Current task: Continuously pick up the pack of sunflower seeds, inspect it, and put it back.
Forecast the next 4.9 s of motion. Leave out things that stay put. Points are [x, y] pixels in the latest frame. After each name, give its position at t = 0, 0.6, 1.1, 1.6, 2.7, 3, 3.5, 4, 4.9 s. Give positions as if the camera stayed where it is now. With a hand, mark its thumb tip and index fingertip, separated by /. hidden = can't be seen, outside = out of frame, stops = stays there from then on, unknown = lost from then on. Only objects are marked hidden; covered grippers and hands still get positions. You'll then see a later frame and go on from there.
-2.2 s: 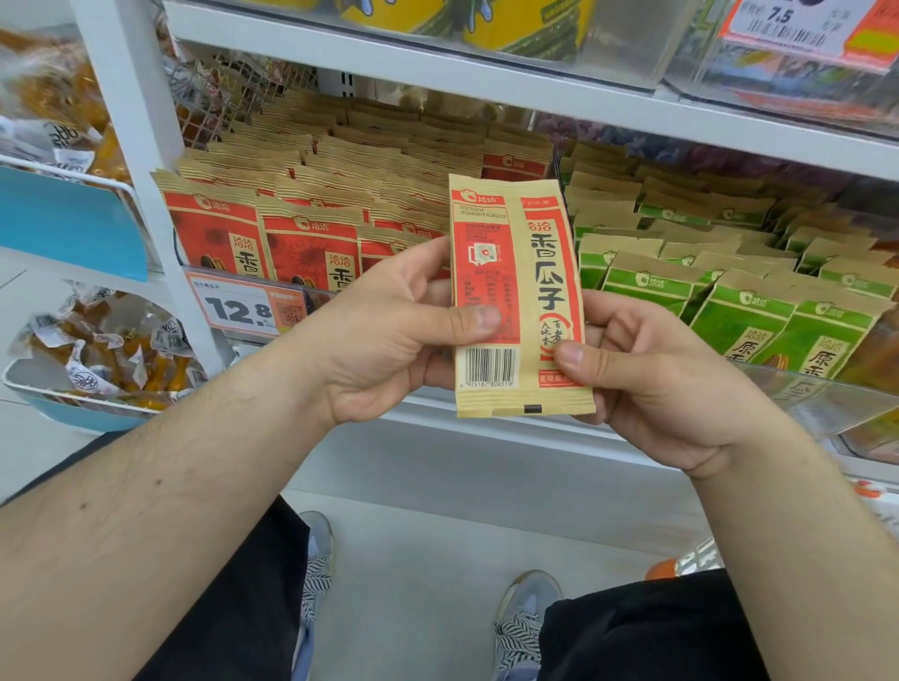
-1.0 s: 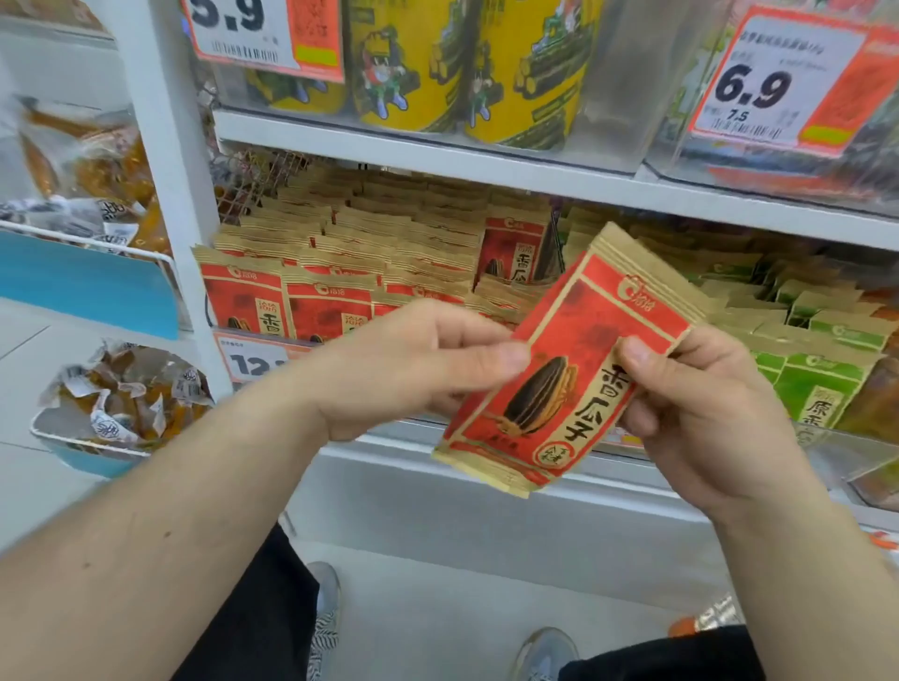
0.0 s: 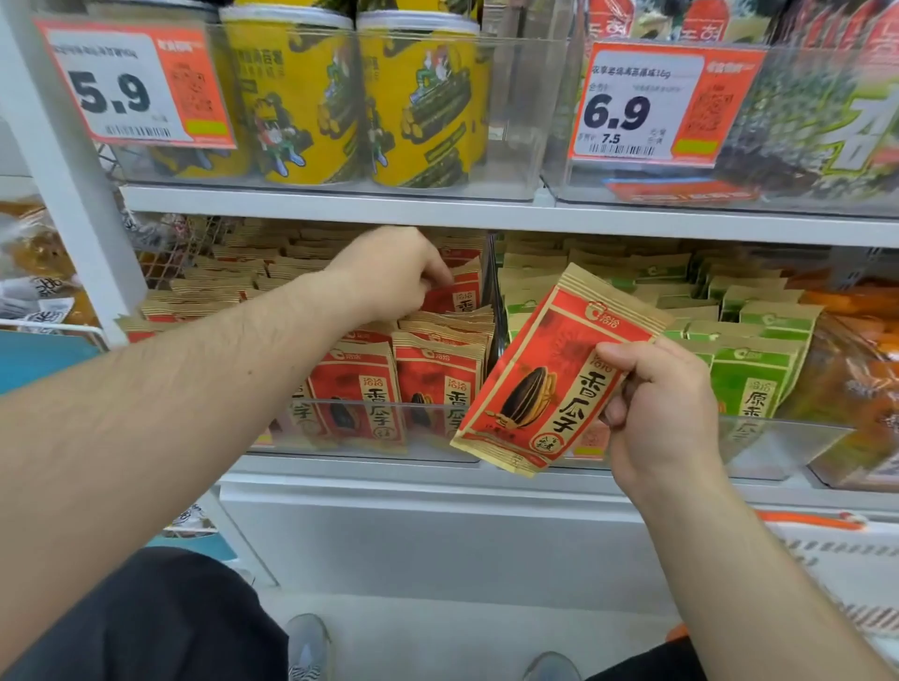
red and tan sunflower seed pack: [559, 371] [596, 260] [450, 252] [459, 280] [432, 269] [425, 288] stops
red and tan sunflower seed pack: [442, 317] [373, 275] [224, 275] [222, 276] [209, 280] [324, 397] [409, 486] [430, 504] [417, 368]
left hand: [424, 278]/[453, 278] [285, 259]/[282, 277] [109, 275]/[72, 278] [125, 289]/[95, 273] [100, 260]/[74, 244] [285, 316]/[278, 318] [388, 384]/[362, 344] [391, 393]/[377, 352] [386, 383]/[420, 367]
right hand: [596, 346]/[618, 354] [642, 258]/[635, 263] [477, 249]/[452, 241] [461, 280]/[483, 267] [408, 291]/[425, 282] [434, 264]/[413, 269] [443, 352]/[442, 398] [470, 355]/[470, 406] [441, 422]/[439, 455]

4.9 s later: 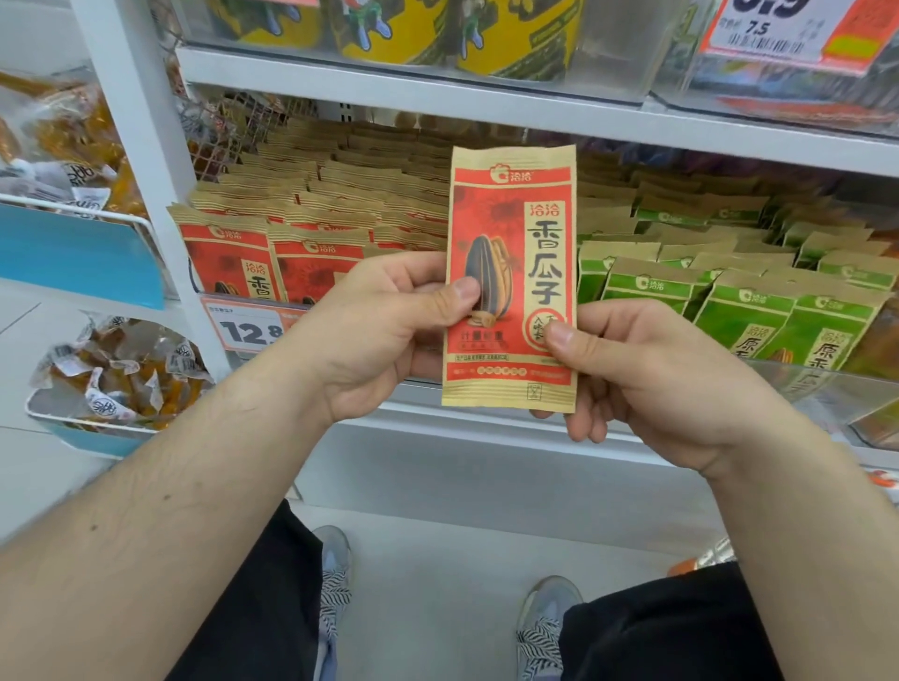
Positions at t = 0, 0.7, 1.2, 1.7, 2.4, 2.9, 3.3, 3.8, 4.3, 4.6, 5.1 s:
red and tan sunflower seed pack: [511, 278] [527, 274] [456, 254] [512, 360] [518, 406] [526, 381] [520, 318] [521, 271] [515, 276] [545, 244] [475, 309]
left hand: [478, 290]/[502, 281] [505, 357]/[519, 296] [505, 296]/[515, 298] [494, 413]/[549, 389] [501, 277]/[528, 302] [522, 326]/[541, 327] [509, 329]/[525, 301] [491, 385]/[519, 308] [468, 415]/[519, 309] [495, 337]/[474, 259] [490, 356]/[516, 314]
right hand: [541, 333]/[526, 370] [514, 393]/[517, 316] [453, 393]/[472, 238] [535, 291]/[559, 254] [569, 279]/[562, 319] [597, 261]/[588, 292] [550, 285]/[544, 337] [546, 358]/[514, 322] [545, 361]/[508, 324] [522, 336]/[538, 287] [495, 299]/[530, 260]

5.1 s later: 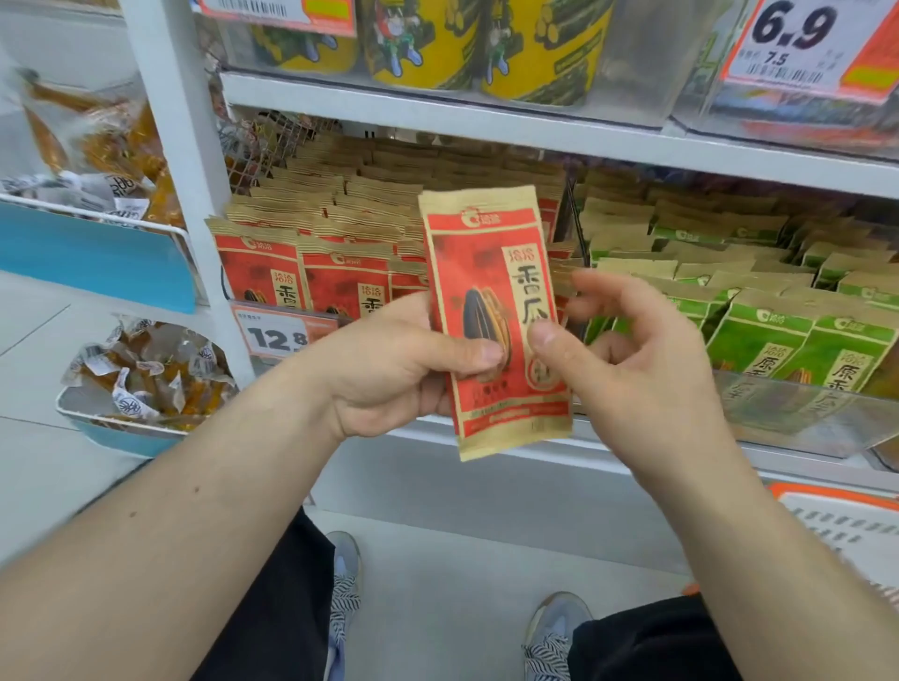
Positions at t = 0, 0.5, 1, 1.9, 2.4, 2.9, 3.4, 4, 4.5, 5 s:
red and tan sunflower seed pack: [496, 323] [554, 381] [637, 360] [651, 345] [620, 185] [573, 207] [570, 189] [591, 189] [542, 212] [525, 225]
red and tan sunflower seed pack: hidden hidden [535, 263] [443, 174] [450, 350] [434, 342] [425, 339] [427, 340] stops
left hand: [510, 369]/[535, 329] [530, 444]/[567, 382] [566, 228]/[536, 244] [364, 77]/[342, 52] [453, 270]/[438, 221] [441, 271]/[428, 224] [431, 266]/[418, 222] [433, 269]/[415, 226] [434, 274]/[418, 234] [443, 271]/[430, 232]
right hand: [516, 314]/[551, 278] [593, 343]/[582, 340] [669, 310]/[693, 313] [701, 299]/[749, 311] [647, 181]/[648, 162] [599, 196]/[586, 182] [591, 209]/[578, 166] [634, 181]/[612, 151] [558, 199]/[559, 210] [528, 252]/[530, 207]

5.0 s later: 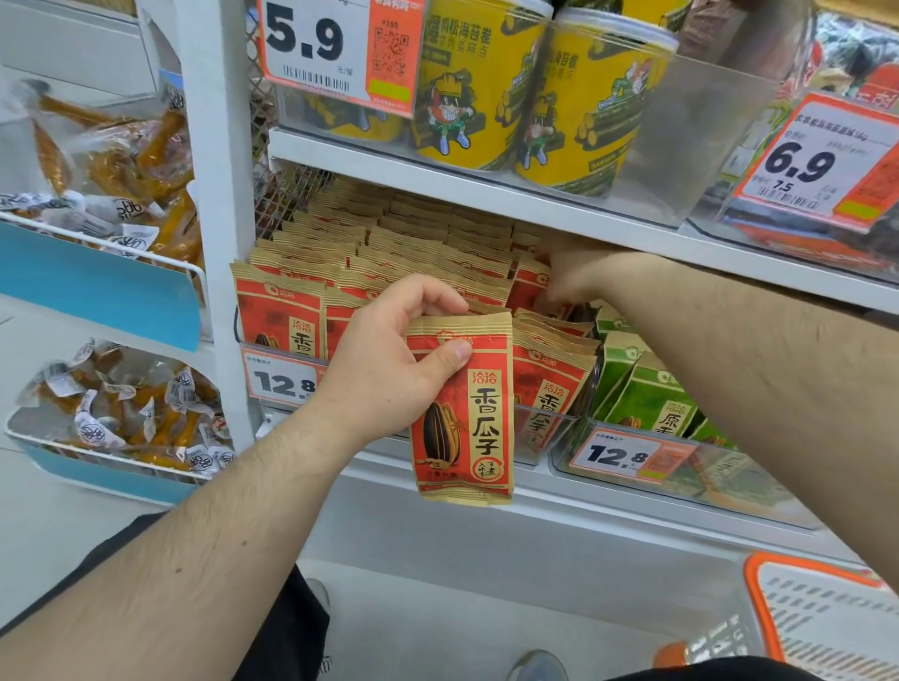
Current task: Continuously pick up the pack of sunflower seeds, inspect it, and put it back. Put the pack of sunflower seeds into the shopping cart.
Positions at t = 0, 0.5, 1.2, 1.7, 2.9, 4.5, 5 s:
red and tan sunflower seed pack: [462, 409] [467, 405] [463, 411] [489, 441] [541, 497] outside outside
left hand: [474, 341]/[470, 307] [476, 342]/[481, 308] [478, 344]/[483, 310] [506, 370]/[509, 346] [552, 397]/[570, 399] outside/[891, 544] [763, 609]/[765, 596]
right hand: [536, 313]/[538, 270] [509, 302]/[511, 288] [487, 352]/[477, 321] [581, 293]/[561, 294] [584, 405]/[582, 432] outside unknown

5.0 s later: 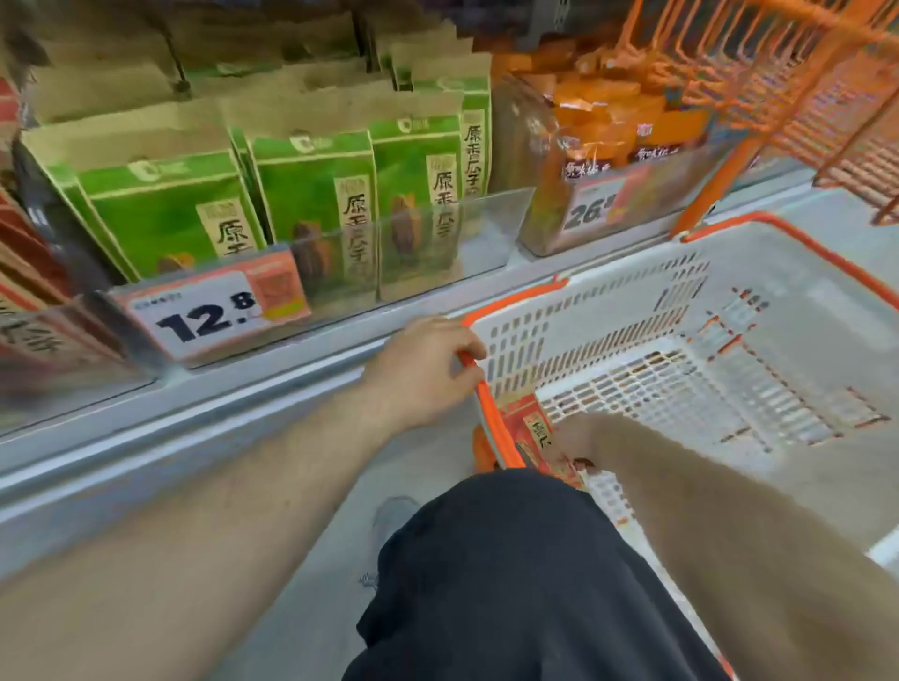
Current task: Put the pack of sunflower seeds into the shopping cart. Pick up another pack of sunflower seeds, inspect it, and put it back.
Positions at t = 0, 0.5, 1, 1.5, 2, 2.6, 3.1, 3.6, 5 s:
red and tan sunflower seed pack: [568, 402] [534, 434] hidden hidden hidden hidden hidden hidden hidden
left hand: [476, 369]/[478, 355] [484, 349]/[485, 325] [207, 276]/[217, 252] outside outside outside unknown

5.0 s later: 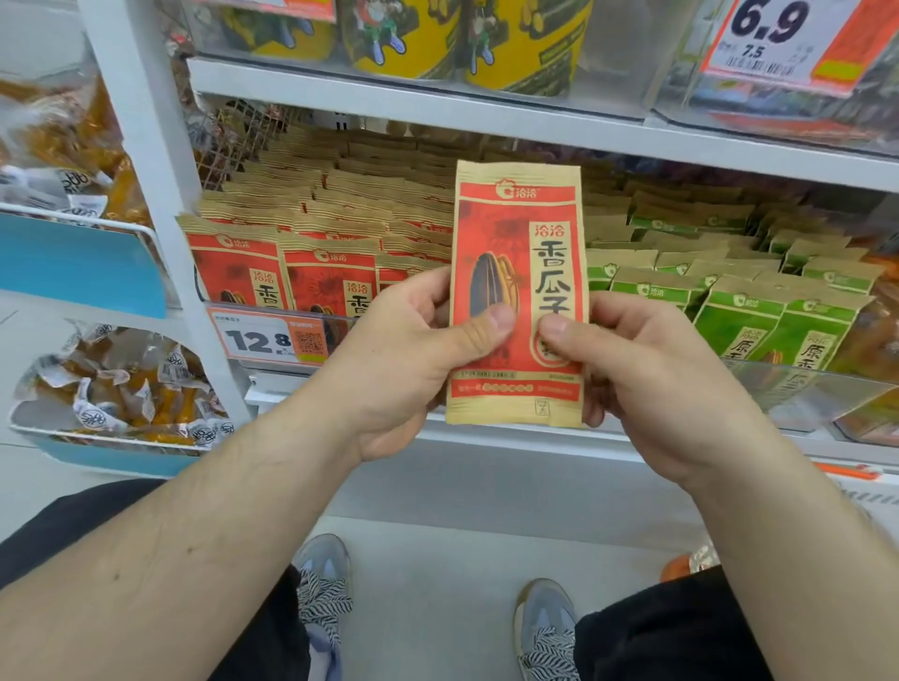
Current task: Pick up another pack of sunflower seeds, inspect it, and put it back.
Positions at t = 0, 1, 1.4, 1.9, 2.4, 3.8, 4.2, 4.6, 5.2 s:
red and tan sunflower seed pack: [517, 293] [573, 279] [518, 353] [531, 395] [523, 335] [492, 303] [501, 320] [682, 201] [520, 192]
left hand: [526, 324]/[526, 281] [533, 308]/[492, 250] [517, 348]/[527, 319] [509, 302]/[527, 310] [498, 288]/[517, 279] [496, 295]/[502, 285] [508, 321]/[509, 300] [459, 242]/[474, 249] [454, 246]/[469, 258]
right hand: [543, 326]/[528, 334] [552, 348]/[559, 271] [535, 324]/[553, 272] [601, 286]/[559, 331] [547, 349]/[530, 349] [552, 307]/[506, 343] [542, 328]/[521, 346] [735, 205]/[745, 177] [577, 183]/[563, 176]

